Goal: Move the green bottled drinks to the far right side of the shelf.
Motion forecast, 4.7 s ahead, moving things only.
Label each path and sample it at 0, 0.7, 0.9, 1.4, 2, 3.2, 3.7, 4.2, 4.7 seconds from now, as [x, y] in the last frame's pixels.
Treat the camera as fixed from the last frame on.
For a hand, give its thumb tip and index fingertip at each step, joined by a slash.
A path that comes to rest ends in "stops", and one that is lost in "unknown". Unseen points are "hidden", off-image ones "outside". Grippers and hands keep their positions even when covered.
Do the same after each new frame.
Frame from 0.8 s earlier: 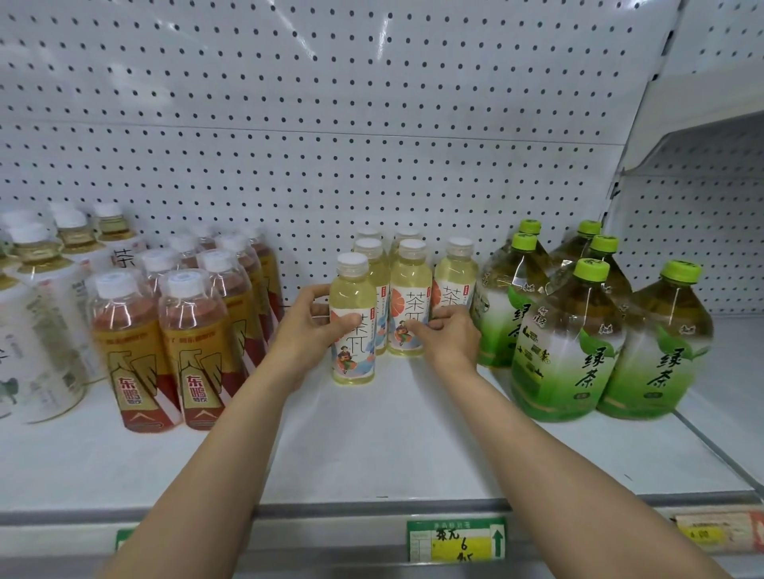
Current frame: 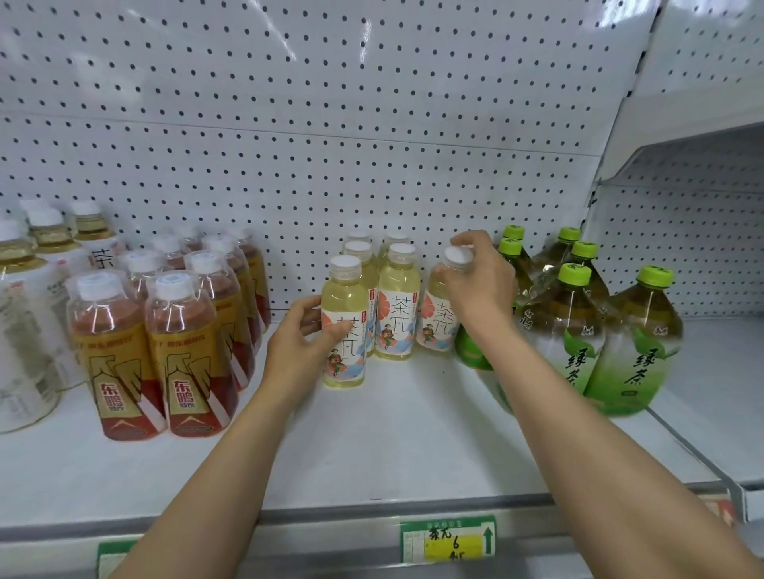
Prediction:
small yellow tea bottle with white cap: [344, 325] [344, 323] [345, 324] [363, 322] [362, 323] [372, 298] stops
small yellow tea bottle with white cap: [443, 304] [410, 346] [392, 332] [409, 327] [409, 327] [431, 311] stops
large green tea bottle: [561, 338] [561, 338] [561, 338] [561, 338] [561, 338] [561, 338] [558, 350] [434, 375] [425, 376]
large green tea bottle: [633, 346] [633, 346] [633, 346] [633, 346] [633, 346] [633, 346] [634, 347] [620, 372] [663, 344]
left hand: [346, 323]/[326, 298] [347, 336]/[332, 309] [347, 339]/[333, 312] [367, 333]/[346, 308] [367, 343]/[345, 310] [452, 302]/[402, 270] [588, 352]/[523, 297] [459, 375]/[382, 320] [568, 305]/[498, 260]
right hand: [441, 265]/[455, 243] [397, 369]/[420, 309] [383, 352]/[398, 316] [403, 343]/[414, 311] [406, 346]/[412, 311] [498, 297]/[517, 255] [631, 377]/[638, 317] [639, 404]/[604, 336] [672, 365]/[654, 317]

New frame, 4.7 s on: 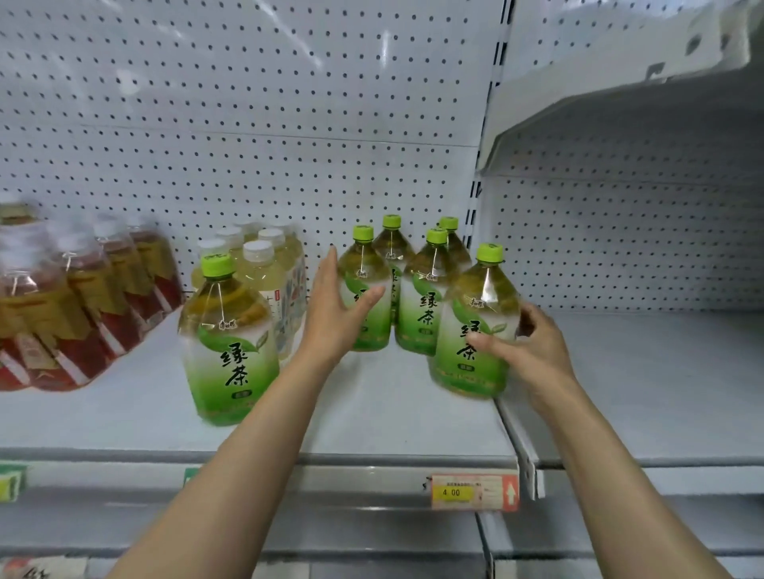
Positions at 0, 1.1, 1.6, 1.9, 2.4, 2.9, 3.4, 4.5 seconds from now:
large green tea bottle: [229, 344] [229, 344] [229, 344] [229, 344] [247, 338] [394, 315] stops
large green tea bottle: [477, 325] [521, 319] [467, 325] stops
large green tea bottle: [363, 290] [395, 290] [395, 290] [383, 254] stops
left hand: [385, 284]/[333, 243] [409, 298]/[372, 268] [411, 299]/[369, 276] [342, 270]/[300, 228] [269, 346]/[227, 291] [420, 316]/[379, 269] [411, 339]/[380, 297] [412, 336]/[379, 295]
right hand: [465, 342]/[495, 301] [522, 343]/[535, 299] [476, 351]/[486, 301] [467, 337]/[479, 291] [466, 339]/[483, 291] [467, 337]/[483, 292] stops

